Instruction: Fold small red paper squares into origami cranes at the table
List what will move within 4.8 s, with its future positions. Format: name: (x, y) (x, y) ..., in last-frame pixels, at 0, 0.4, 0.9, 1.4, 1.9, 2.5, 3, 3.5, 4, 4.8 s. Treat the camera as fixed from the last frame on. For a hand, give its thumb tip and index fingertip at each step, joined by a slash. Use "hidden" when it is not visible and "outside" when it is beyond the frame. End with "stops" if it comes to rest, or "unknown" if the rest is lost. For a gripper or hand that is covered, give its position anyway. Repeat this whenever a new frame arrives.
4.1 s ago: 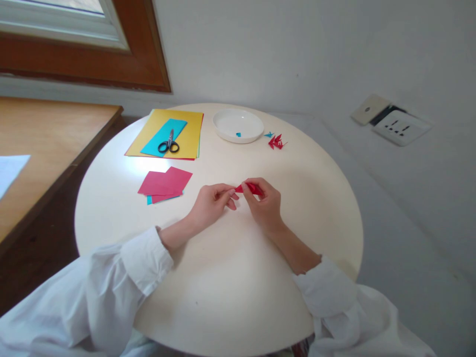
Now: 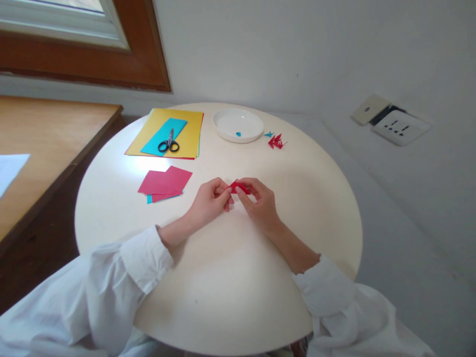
folded red origami paper: (239, 187) (238, 188) (239, 187) (236, 186) (233, 190) (229, 189) (227, 187) (224, 188) stops
left hand: (236, 189)/(229, 197) (237, 190)/(226, 202) (239, 187)/(240, 198) (235, 188)/(235, 178) (233, 193)/(237, 186) (232, 192)/(233, 190) stops

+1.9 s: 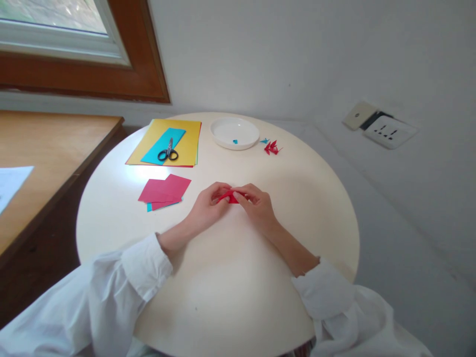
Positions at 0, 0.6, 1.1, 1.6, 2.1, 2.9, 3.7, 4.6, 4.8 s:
folded red origami paper: (231, 196) (226, 196) (224, 194) (222, 195) stops
right hand: (235, 194)/(229, 192) (235, 196)/(235, 193) (236, 195)/(233, 193) (233, 198)/(232, 194) (235, 196)/(235, 194) stops

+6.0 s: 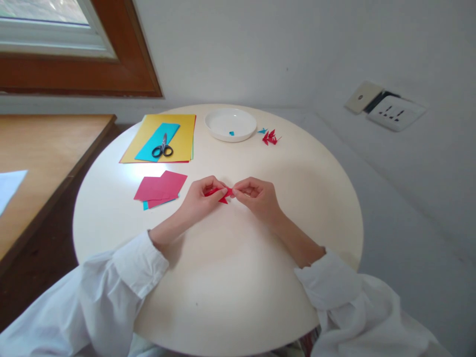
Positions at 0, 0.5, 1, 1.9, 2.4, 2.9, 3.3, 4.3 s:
left hand: (230, 190)/(225, 196) (228, 193)/(224, 196) (224, 195)/(222, 196) (224, 194)/(219, 195) (224, 194)/(221, 192) (224, 192)/(220, 186) stops

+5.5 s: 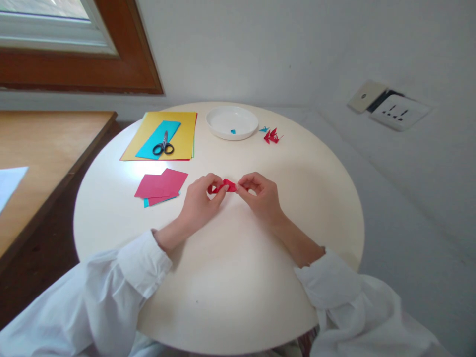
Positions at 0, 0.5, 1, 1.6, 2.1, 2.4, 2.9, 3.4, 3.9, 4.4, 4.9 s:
left hand: (225, 188)/(222, 190) (224, 190)/(223, 191) (226, 189)/(225, 188) (231, 190)/(226, 188) (233, 188)/(224, 186) (230, 189)/(224, 185) (232, 188)/(224, 182) (235, 188)/(224, 182) (229, 187)/(220, 182) (223, 194)/(225, 183) (226, 190)/(230, 186)
right hand: (236, 186)/(240, 186) (235, 184)/(237, 180) (235, 184)/(237, 181) (238, 184)/(236, 183) (234, 185)/(230, 187) (234, 186)/(229, 189) (234, 186)/(226, 189) (236, 185)/(226, 188) (238, 187)/(225, 187) (234, 185)/(234, 185) (233, 185)/(236, 189)

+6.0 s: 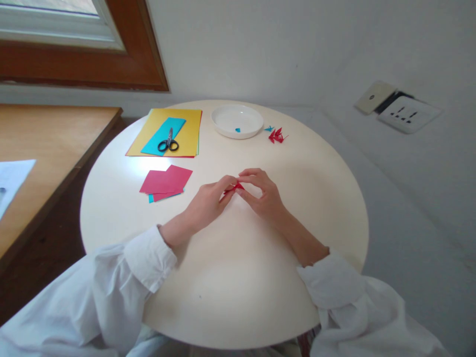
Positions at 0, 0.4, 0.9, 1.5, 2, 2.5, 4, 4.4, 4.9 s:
left hand: (233, 193)/(236, 191) (233, 195)/(237, 188) (233, 193)/(238, 194) (234, 192)/(237, 193) (234, 189)/(239, 196) (236, 190)/(238, 195) (236, 191)/(239, 200) (232, 192)/(238, 196) (237, 194)/(234, 203)
right hand: (238, 187)/(235, 181) (238, 191)/(239, 189) (237, 191)/(239, 192) (237, 189)/(239, 191) (238, 186)/(240, 190) (239, 185)/(241, 186) (240, 184)/(241, 187) (237, 186)/(238, 190) (236, 189)/(239, 196)

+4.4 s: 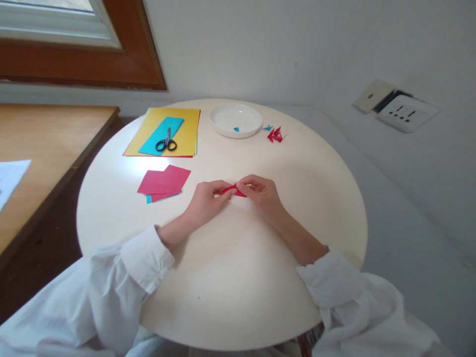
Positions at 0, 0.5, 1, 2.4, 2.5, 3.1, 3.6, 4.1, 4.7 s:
left hand: (231, 191)/(237, 195) (235, 194)/(233, 203) (238, 187)/(235, 197) (236, 186)/(236, 189) (236, 188)/(235, 189) (237, 189)/(233, 192) (238, 186)/(230, 189) (238, 185)/(231, 194) (231, 182)/(231, 184)
right hand: (236, 185)/(237, 190) (235, 188)/(238, 195) (236, 186)/(235, 185) (234, 188)/(235, 194) (234, 189)/(235, 195) (232, 191)/(235, 196) (233, 194)/(235, 199) (237, 186)/(247, 196) (244, 177)/(245, 189)

